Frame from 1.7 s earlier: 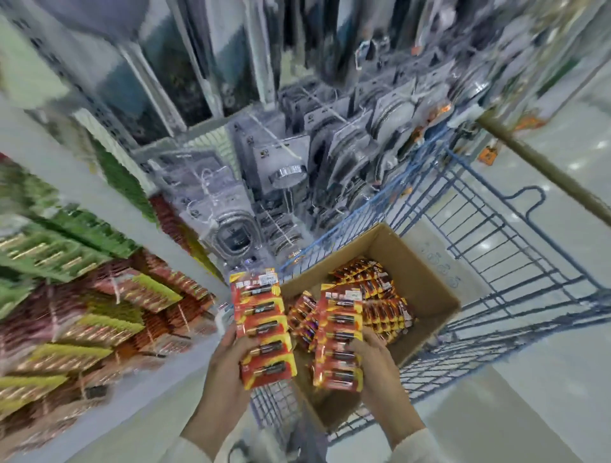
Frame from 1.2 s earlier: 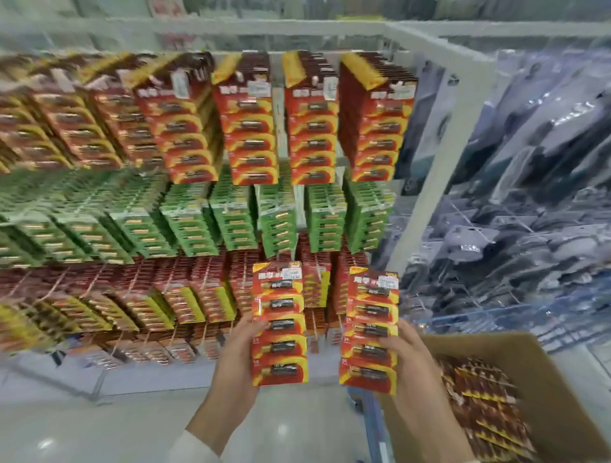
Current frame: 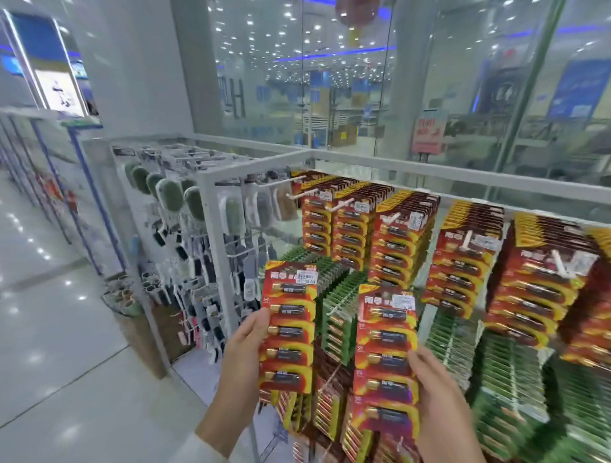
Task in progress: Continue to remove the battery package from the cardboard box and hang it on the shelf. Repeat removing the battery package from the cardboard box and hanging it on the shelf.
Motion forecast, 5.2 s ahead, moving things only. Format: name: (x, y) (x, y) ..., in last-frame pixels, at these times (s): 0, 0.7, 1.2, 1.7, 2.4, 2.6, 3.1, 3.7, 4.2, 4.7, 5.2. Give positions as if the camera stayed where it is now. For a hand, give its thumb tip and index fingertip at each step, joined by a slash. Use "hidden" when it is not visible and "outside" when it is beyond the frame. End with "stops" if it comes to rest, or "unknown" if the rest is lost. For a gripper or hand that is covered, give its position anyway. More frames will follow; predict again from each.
red and yellow battery pack: (287, 327) (283, 241) (302, 232) (307, 229) (315, 225) stops
red and yellow battery pack: (387, 361) (354, 313) (334, 284) (320, 260) (346, 241) stops
left hand: (270, 315)/(286, 317) (264, 224)/(276, 228) (289, 213)/(300, 218) (296, 212)/(304, 216) (296, 217)/(304, 220) (287, 228)/(291, 224) (333, 331)/(338, 340) outside unknown

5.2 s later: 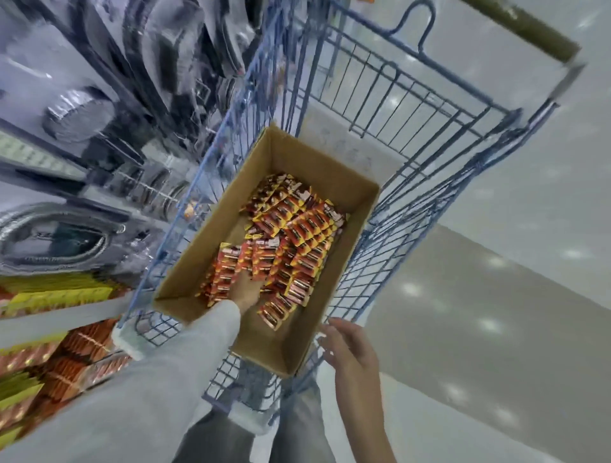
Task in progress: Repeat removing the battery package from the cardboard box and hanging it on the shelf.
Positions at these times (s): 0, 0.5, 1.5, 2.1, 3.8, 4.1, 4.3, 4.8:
red and yellow battery pack: (264, 263) (267, 255) (218, 307) (149, 373) hidden hidden hidden hidden
red and yellow battery pack: hidden (320, 209) (320, 217) (251, 306) hidden hidden hidden hidden
left hand: (266, 275)/(261, 273) (270, 267)/(259, 269) (216, 320)/(208, 308) (116, 395)/(133, 368) unknown
right hand: (327, 326)/(323, 323) (322, 278)/(319, 276) (309, 225)/(327, 229) (258, 319)/(247, 292) unknown

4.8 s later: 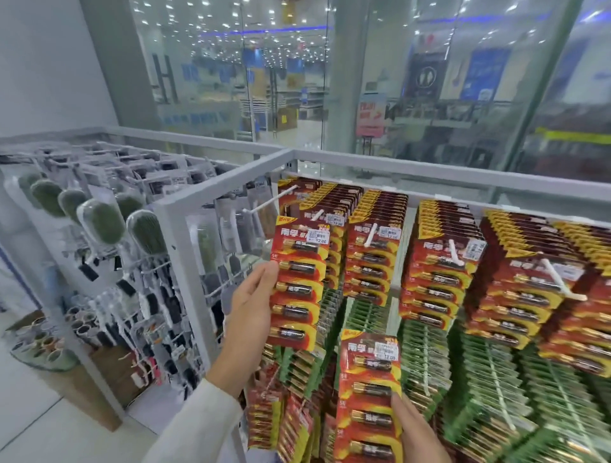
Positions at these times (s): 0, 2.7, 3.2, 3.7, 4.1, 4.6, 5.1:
right hand: (378, 377)/(372, 385) outside unknown

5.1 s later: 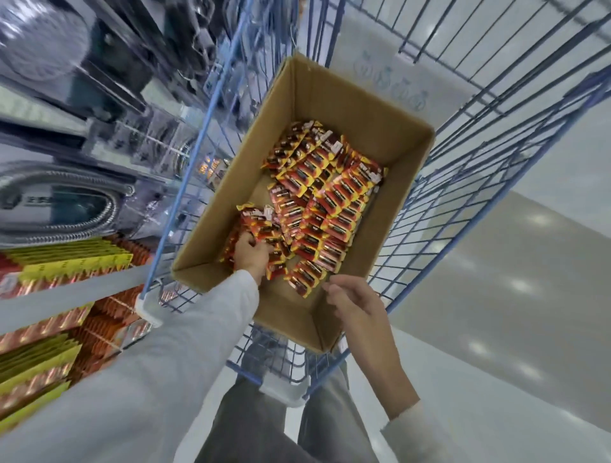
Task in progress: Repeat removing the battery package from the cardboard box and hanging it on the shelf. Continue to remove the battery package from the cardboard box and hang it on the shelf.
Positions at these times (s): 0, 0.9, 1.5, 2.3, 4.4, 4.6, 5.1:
red and yellow battery pack: (263, 237) (175, 329) (115, 410) outside hidden hidden hidden
red and yellow battery pack: hidden (269, 229) (319, 274) outside hidden hidden outside
left hand: (266, 248)/(260, 239) (173, 338)/(157, 315) outside/(66, 400) unknown
right hand: (327, 284)/(322, 277) (238, 247)/(254, 239) (277, 369)/(281, 309) unknown

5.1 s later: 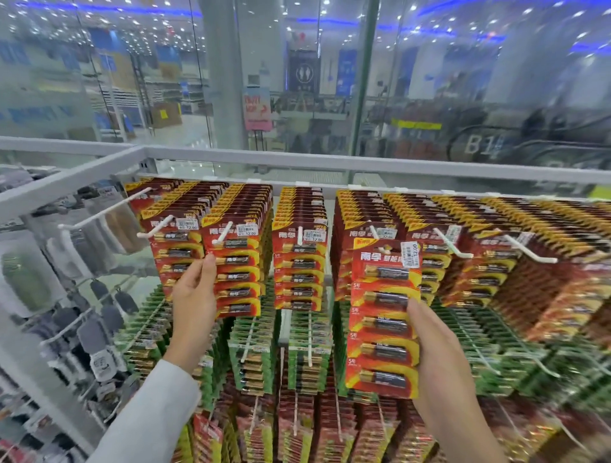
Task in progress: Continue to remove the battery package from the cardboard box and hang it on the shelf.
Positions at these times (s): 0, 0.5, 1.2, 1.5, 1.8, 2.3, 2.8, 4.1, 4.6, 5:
red and yellow battery pack: (384, 318) (371, 289) (349, 243) stops
left hand: (210, 254)/(230, 258) (213, 261)/(222, 262) (224, 373)/(237, 363) (320, 426)/(329, 421) unknown
right hand: (412, 301)/(387, 290) (391, 273)/(370, 273) (428, 388)/(418, 379) outside outside outside outside outside outside outside

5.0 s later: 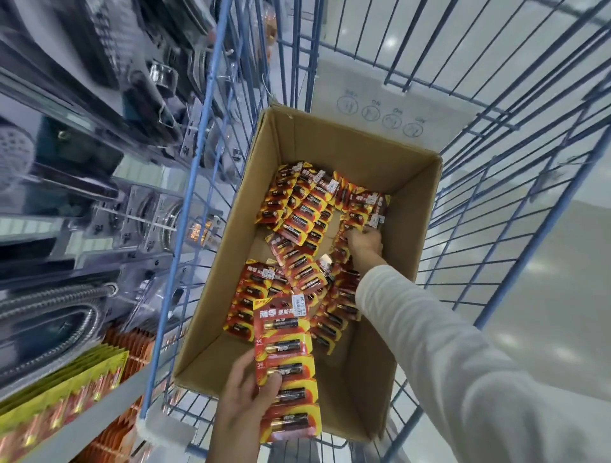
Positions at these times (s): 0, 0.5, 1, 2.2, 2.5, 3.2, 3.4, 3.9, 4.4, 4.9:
red and yellow battery pack: (285, 368) (233, 437) hidden hidden hidden hidden hidden hidden hidden hidden
red and yellow battery pack: (355, 232) (376, 274) outside hidden hidden hidden hidden hidden hidden hidden
left hand: (296, 393)/(270, 351) (229, 449)/(218, 381) unknown
right hand: (349, 230)/(360, 227) (368, 314)/(371, 284) unknown

